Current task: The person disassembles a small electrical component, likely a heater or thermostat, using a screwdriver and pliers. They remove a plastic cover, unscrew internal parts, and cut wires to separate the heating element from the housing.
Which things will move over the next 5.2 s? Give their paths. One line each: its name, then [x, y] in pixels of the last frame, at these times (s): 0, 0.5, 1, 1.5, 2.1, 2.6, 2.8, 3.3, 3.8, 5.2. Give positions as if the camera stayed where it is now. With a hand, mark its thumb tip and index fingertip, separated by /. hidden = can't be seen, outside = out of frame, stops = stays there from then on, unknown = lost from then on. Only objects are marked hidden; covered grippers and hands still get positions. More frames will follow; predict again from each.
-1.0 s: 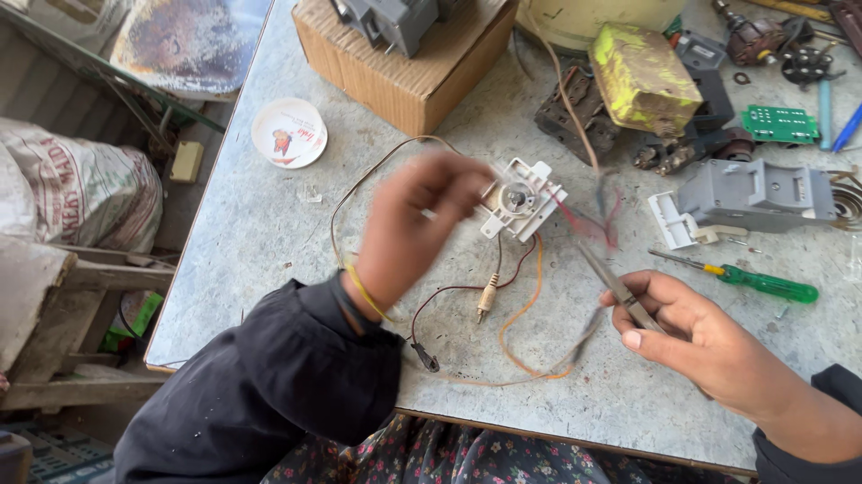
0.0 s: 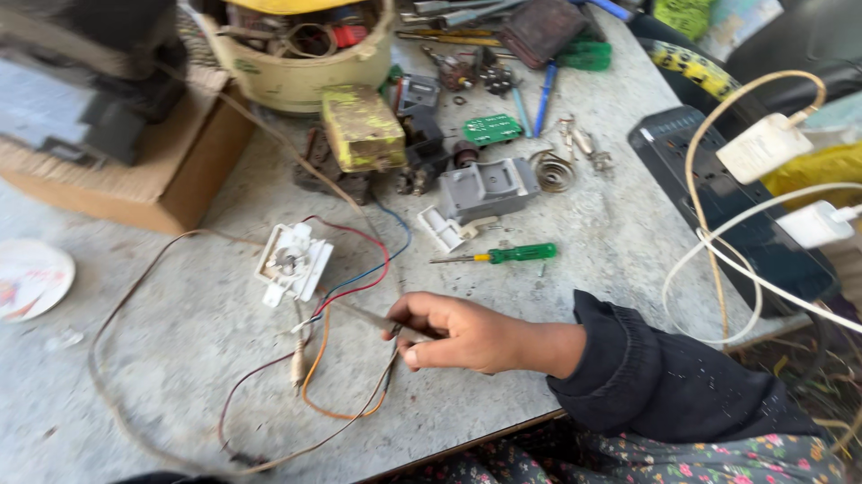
metal pliers: [388, 324] [390, 330] [403, 311] [424, 280] [411, 285] [434, 266] [438, 263] [427, 284] [448, 261] [421, 303]
small white switch contact with red and blue wires: [347, 288] [347, 288] [347, 288] [352, 249] [378, 280] [411, 311] [365, 270] [350, 272] [390, 306] [327, 272]
left hand: [446, 474]/[486, 423] outside/[509, 435] [359, 362]/[366, 279] [312, 276]/[304, 261] [353, 306]/[361, 285] [391, 365]/[416, 341] [357, 317]/[375, 278] [345, 306]/[344, 267] [374, 350]/[369, 316] [341, 312]/[316, 239]
right hand: [409, 359]/[385, 332] [411, 362]/[388, 335] [411, 341]/[392, 319] [427, 301]/[404, 276] [420, 309]/[398, 289] [438, 284]/[418, 261] [441, 284]/[421, 262] [436, 317]/[412, 291] [451, 291]/[430, 264] [432, 334]/[397, 285]

